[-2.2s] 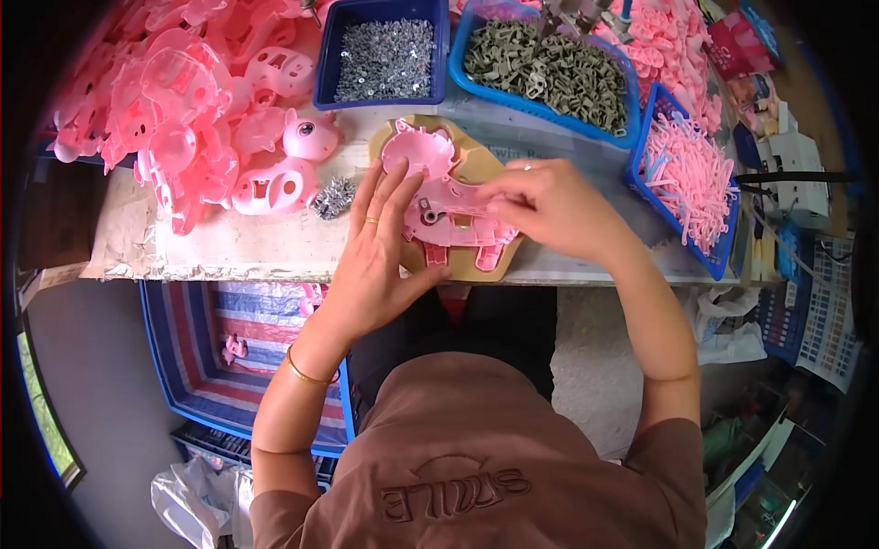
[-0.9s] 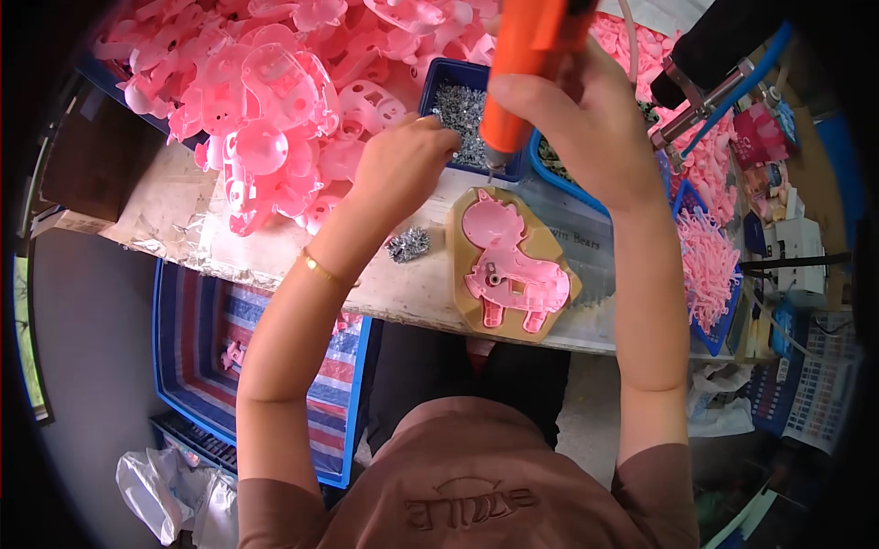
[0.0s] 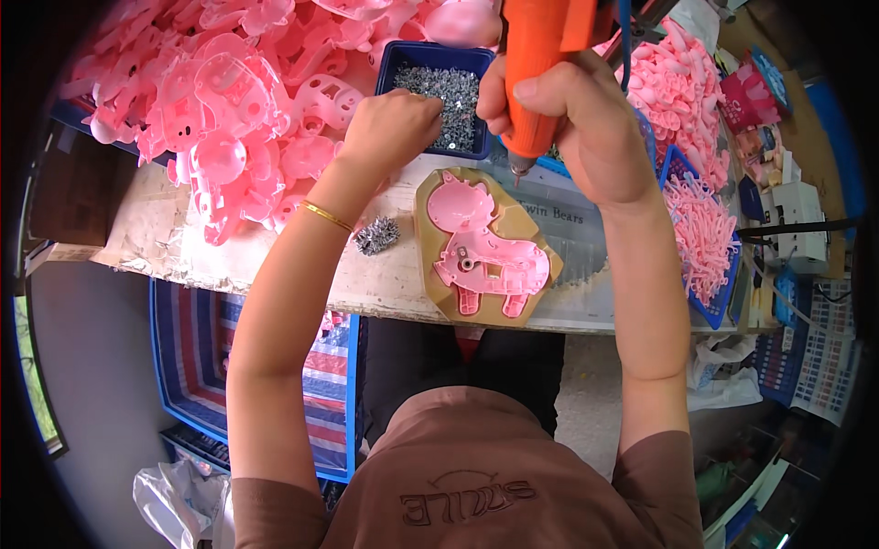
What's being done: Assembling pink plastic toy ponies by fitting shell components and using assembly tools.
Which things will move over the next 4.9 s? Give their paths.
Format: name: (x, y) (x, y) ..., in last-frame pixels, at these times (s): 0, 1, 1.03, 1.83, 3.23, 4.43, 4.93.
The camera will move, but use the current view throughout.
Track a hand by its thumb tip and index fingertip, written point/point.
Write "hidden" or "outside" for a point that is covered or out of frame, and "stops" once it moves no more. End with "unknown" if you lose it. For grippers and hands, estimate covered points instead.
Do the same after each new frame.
pink pony half shell with legs: (481, 250) (481, 250) (481, 250) (481, 250) (485, 243) (500, 257) (493, 260)
orange electric screwdriver: (538, 69) (600, 88) (600, 91) (596, 142) (595, 165) hidden (509, 109)
black pneumatic screwdriver with blue hose: hidden hidden hidden hidden hidden (624, 75) (622, 100)
left hand: (435, 128)/(420, 125) (468, 191)/(475, 173) (473, 202)/(480, 186) (501, 267)/(493, 251) (499, 292)/(511, 262) (511, 254)/(493, 224) (494, 247)/(486, 238)
right hand: (531, 84)/(483, 48) (517, 112)/(493, 85) (515, 121)/(494, 95) (512, 176)/(494, 153) (517, 202)/(522, 169) unknown

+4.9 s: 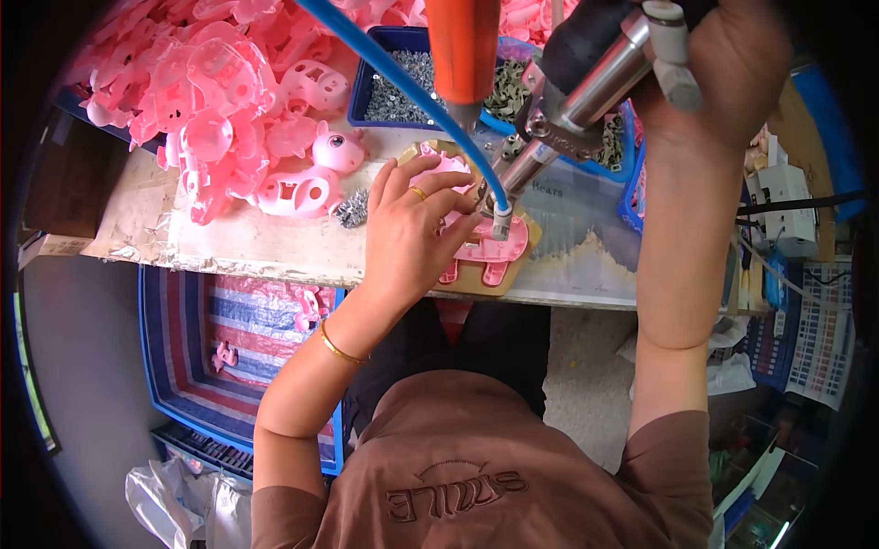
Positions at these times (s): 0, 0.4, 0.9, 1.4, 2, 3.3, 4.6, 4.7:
pink pony half shell with legs: (470, 226) (472, 229) (469, 222) (473, 227) (477, 226) (529, 233) (521, 223) (518, 220)
black pneumatic screwdriver with blue hose: (591, 69) (579, 89) (522, 102) (510, 122) (513, 121) (597, 166) hidden hidden
left hand: (472, 217)/(463, 209) (468, 229)/(460, 221) (460, 283)/(459, 237) (465, 279)/(464, 233) (466, 279)/(468, 234) (512, 285)/(517, 240) (480, 268)/(483, 223) (479, 269)/(480, 224)

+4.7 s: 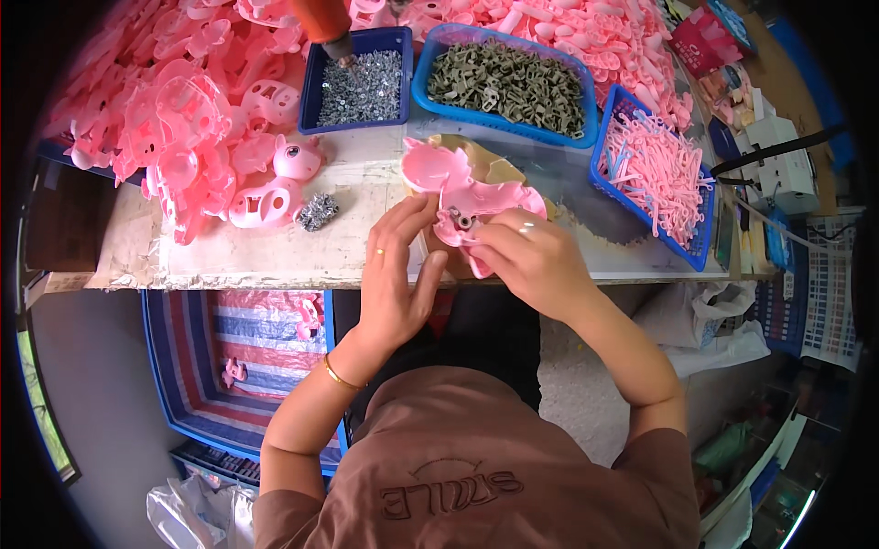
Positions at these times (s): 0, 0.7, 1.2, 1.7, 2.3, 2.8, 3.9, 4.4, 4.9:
pink pony half shell with legs: (467, 200) (468, 250) (473, 256) (485, 253) (480, 250) (482, 257) (471, 254) (487, 250) (491, 248)
left hand: (439, 256)/(430, 210) (476, 346)/(442, 277) (482, 347)/(445, 288) (488, 348)/(451, 303) (491, 356)/(446, 302) (493, 348)/(454, 282) (472, 327)/(436, 289) (493, 338)/(466, 257) (493, 338)/(462, 257)
right hand: (485, 255)/(481, 241) (474, 321)/(475, 306) (480, 318)/(480, 303) (489, 308)/(487, 292) (489, 311)/(489, 297) (489, 309)/(484, 294) (492, 302)/(493, 286) (496, 297)/(489, 285) (499, 295)/(492, 282)

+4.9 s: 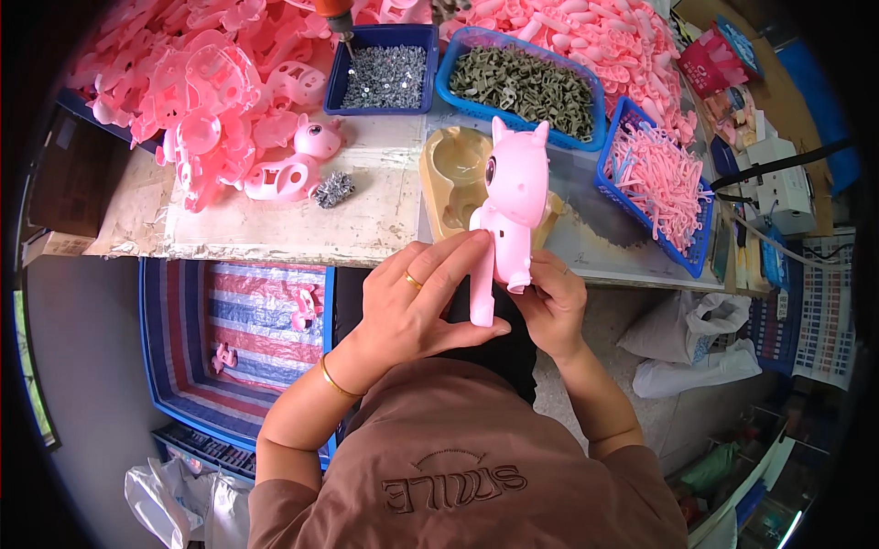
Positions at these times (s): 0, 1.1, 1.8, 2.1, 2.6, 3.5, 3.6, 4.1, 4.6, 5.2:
pink pony half shell with legs: (511, 220) (509, 221) (412, 271) (232, 353) (240, 322) stops
pink pony leg piece: hidden hidden hidden hidden hidden (449, 216) (459, 217) (450, 223) (448, 231) (465, 233)
left hand: (499, 322)/(478, 234) (479, 323)/(419, 203) (371, 316)/(363, 259) (225, 376)/(200, 338) (438, 259)/(454, 222) (439, 239)/(443, 211) (447, 242)/(453, 213) (437, 258)/(446, 227) (437, 262)/(447, 233) (453, 267)/(467, 236)
right hand: (506, 283)/(501, 268) (525, 277)/(511, 236) (441, 319)/(424, 287) (520, 239)/(508, 234) (617, 85)/(609, 71) (626, 30)/(630, 20) (620, 21)/(627, 13) (637, 71)/(639, 63) (620, 91)/(619, 85) (631, 54)/(627, 38)

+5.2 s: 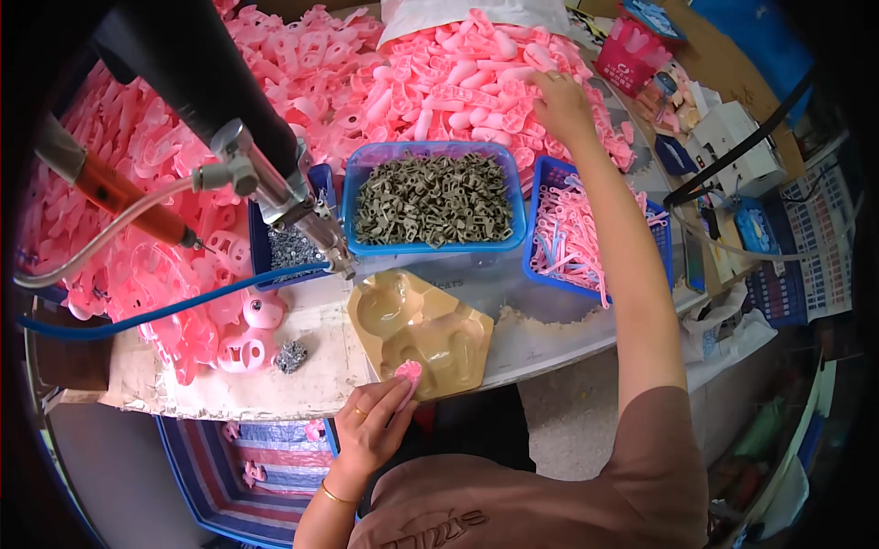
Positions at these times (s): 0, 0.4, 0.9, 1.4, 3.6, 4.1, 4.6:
pink pony half shell: (253, 339) (253, 339) (253, 339) (253, 339) (415, 334) (418, 328) (422, 331)
pink pony leg piece: (405, 380) (408, 380) (441, 360) (464, 372) stops
pink pony leg piece: hidden hidden hidden (439, 345) (424, 384) stops
left hand: (409, 403)/(408, 382) (409, 402)/(406, 382) (446, 389)/(452, 369) (454, 418)/(461, 400) (418, 383)/(371, 332) (423, 381)/(412, 332) (416, 382)/(412, 335)
right hand: (536, 97)/(527, 82) (467, 63)/(452, 48) (464, 79)/(468, 74) (439, 334)/(440, 313) (471, 369)/(443, 352) (473, 370)/(444, 353) (484, 356)/(478, 333)

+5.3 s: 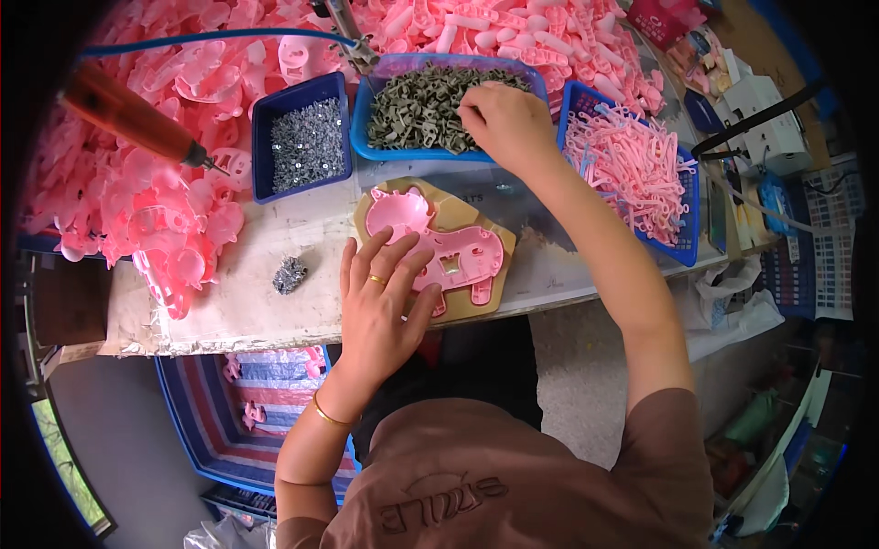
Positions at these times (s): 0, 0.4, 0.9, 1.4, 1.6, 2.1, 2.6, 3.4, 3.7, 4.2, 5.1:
pink pony half shell: (437, 247) (447, 250) (447, 250) (447, 250) (447, 250) (447, 250) (447, 250) (420, 242) stops
small gray plastic link: hidden (464, 190) (434, 242) (450, 248) (436, 236) (444, 261) (446, 263) (421, 265) stops
thin pink connecting rod: hidden hidden hidden (602, 110) (512, 193) (467, 256) (463, 259) (440, 258) hidden hidden hidden
left hand: (427, 290)/(427, 254) (437, 249)/(432, 201) (441, 245)/(452, 222) (441, 242)/(443, 232) (432, 233)/(438, 229) (431, 242)/(437, 246) (434, 253)/(442, 246) (403, 283)/(411, 244) (418, 289)/(415, 249) (424, 288)/(416, 242) (424, 289)/(411, 253)
right hand: (461, 110)/(468, 104) (462, 182)/(474, 184) (561, 192)/(557, 180) (604, 121)/(604, 113) (536, 194)/(527, 186) (465, 259)/(466, 250) (465, 265)/(471, 254) (437, 266)/(437, 255) stops

